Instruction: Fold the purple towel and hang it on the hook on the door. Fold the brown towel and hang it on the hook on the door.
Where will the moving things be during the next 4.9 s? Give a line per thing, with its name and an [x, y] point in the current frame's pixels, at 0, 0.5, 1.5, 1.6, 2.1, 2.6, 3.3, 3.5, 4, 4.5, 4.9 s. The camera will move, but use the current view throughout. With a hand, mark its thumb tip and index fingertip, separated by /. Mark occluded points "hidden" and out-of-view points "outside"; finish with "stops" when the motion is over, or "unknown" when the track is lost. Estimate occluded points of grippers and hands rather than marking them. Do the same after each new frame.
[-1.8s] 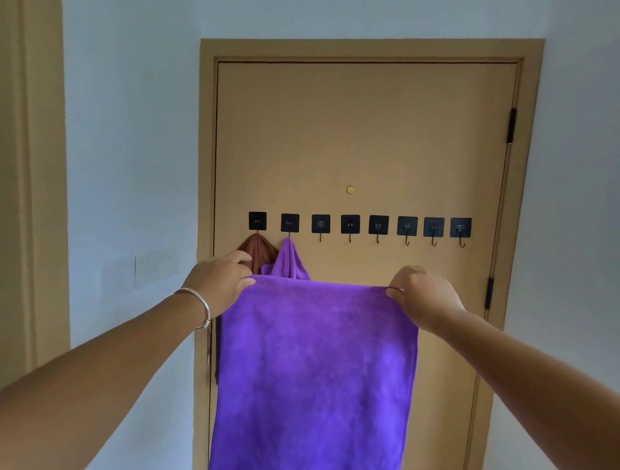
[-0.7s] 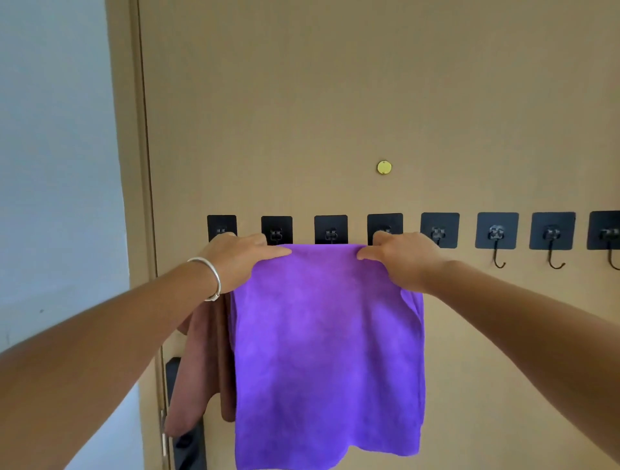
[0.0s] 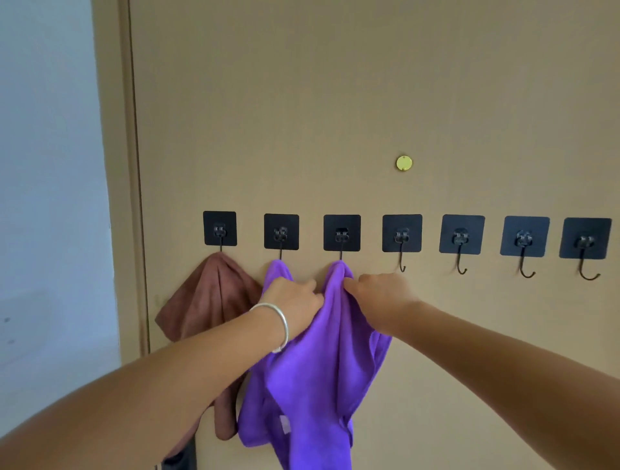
left hand: [304, 299]/[310, 298] [311, 297]/[305, 302] outside outside unknown
right hand: [365, 298]/[352, 284] [382, 301]/[376, 298] outside outside unknown

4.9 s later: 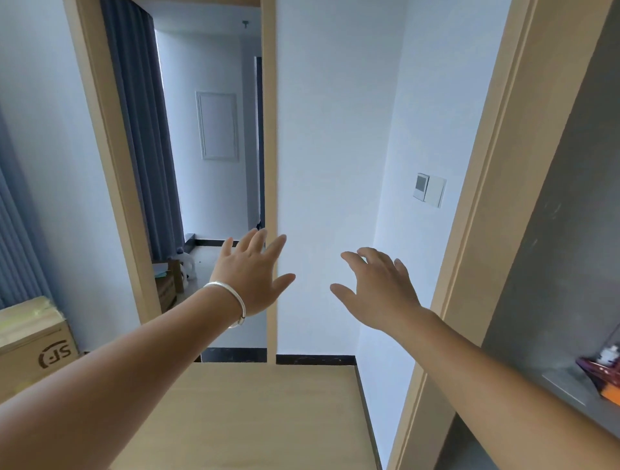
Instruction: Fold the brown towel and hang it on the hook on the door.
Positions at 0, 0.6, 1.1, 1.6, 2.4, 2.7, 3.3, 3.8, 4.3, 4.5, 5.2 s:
left hand: [292, 271]/[282, 231] [244, 212]/[238, 192] [178, 214]/[164, 200] [88, 260]/[59, 251] outside outside outside outside outside outside outside
right hand: [335, 281]/[344, 251] [268, 218]/[275, 204] [204, 211]/[202, 200] [123, 245]/[112, 236] [16, 404]/outside outside outside outside outside outside outside

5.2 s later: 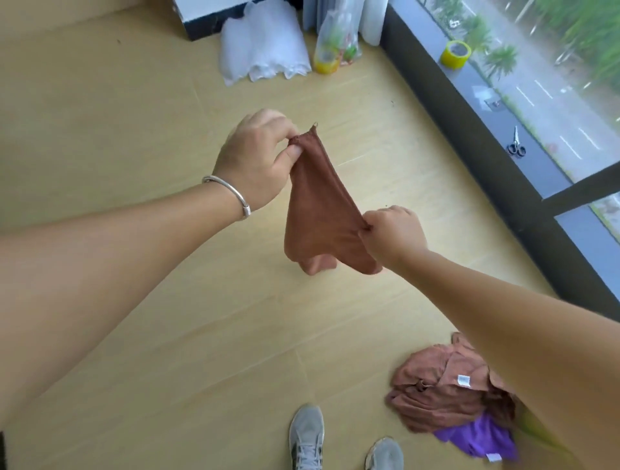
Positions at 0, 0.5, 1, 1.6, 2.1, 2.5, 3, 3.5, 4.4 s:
brown towel: [322, 213] [206, 210] [297, 366] [317, 413] [321, 386] [321, 383] [321, 383] [300, 353] [299, 351]
left hand: [296, 144]/[295, 141] [103, 198]/[99, 193] [237, 467]/[232, 462] [266, 455]/[266, 456] [258, 360]/[257, 368] [269, 357]/[261, 346] [270, 354]/[266, 355] [271, 354]/[266, 338] [279, 415]/[285, 405]
right hand: [369, 228]/[369, 236] [291, 197]/[293, 196] [381, 422]/[368, 411] [372, 408]/[374, 406] [327, 322]/[331, 320] [335, 326]/[335, 308] [333, 318]/[332, 312] [317, 340]/[311, 327] [355, 377]/[345, 366]

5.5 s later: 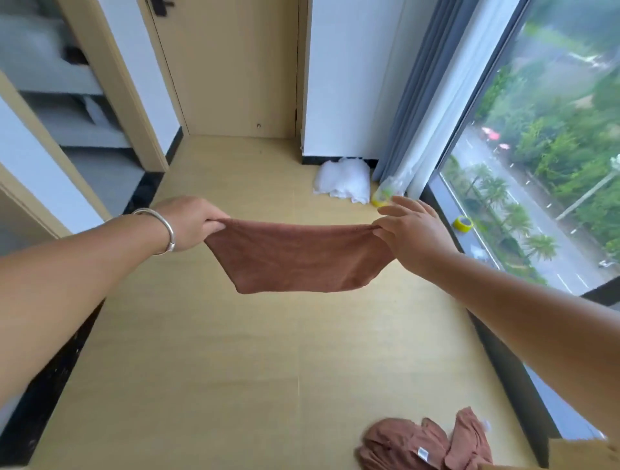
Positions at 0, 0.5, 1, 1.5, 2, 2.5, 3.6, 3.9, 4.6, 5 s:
brown towel: [302, 257] [293, 32] outside outside outside outside outside outside outside outside
left hand: [221, 222]/[227, 233] outside outside outside outside outside outside outside outside outside
right hand: [376, 227]/[372, 228] outside outside outside outside outside outside outside outside outside

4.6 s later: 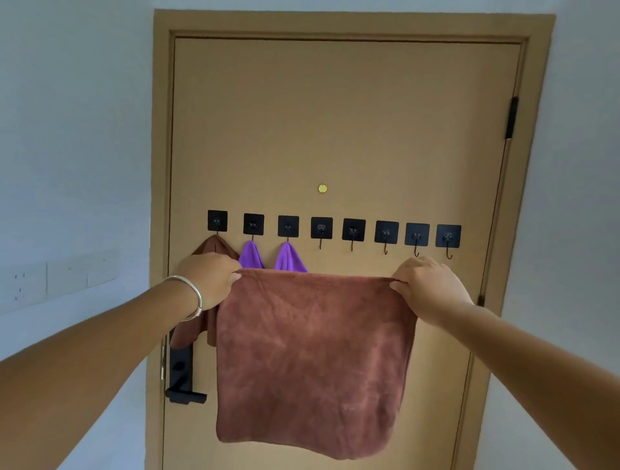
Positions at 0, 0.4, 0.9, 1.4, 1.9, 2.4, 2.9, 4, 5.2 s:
brown towel: [312, 360] [308, 308] [314, 285] [311, 278] [311, 288] [316, 277] [316, 277] hidden hidden
left hand: [241, 267]/[235, 285] [254, 243]/[261, 247] [268, 248]/[285, 247] [292, 244]/[296, 246] [302, 275]/[306, 276] [319, 250]/[321, 251] [411, 257]/[416, 227] unknown
right hand: [393, 277]/[395, 286] [373, 252]/[375, 263] [369, 247]/[353, 250] [347, 246]/[342, 245] [331, 279]/[325, 269] [350, 267]/[348, 265] [433, 267]/[450, 247] unknown

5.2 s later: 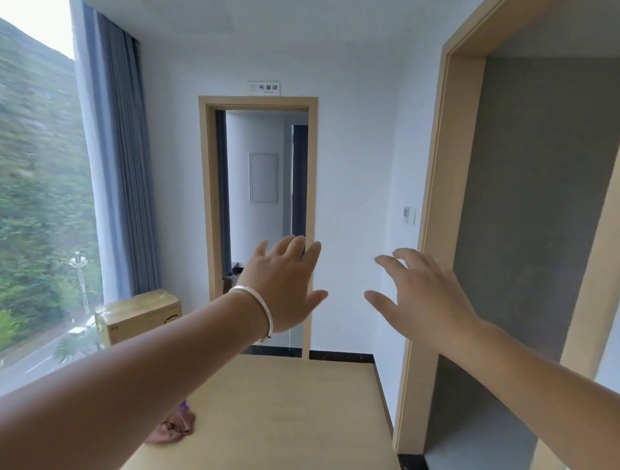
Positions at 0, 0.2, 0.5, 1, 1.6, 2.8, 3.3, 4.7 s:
left hand: [329, 286]/[319, 236] [311, 257]/[306, 217] [306, 248]/[302, 217] [315, 229]/[312, 209] [304, 223]/[300, 208] [213, 247]/[199, 242] [186, 293]/[172, 294] [154, 423]/[154, 428]
right hand: [367, 287]/[377, 254] [341, 259]/[351, 233] [326, 247]/[335, 228] [332, 227]/[337, 215] [317, 223]/[321, 214] [223, 243]/[218, 238] [192, 288]/[184, 286] [155, 419]/[143, 424]

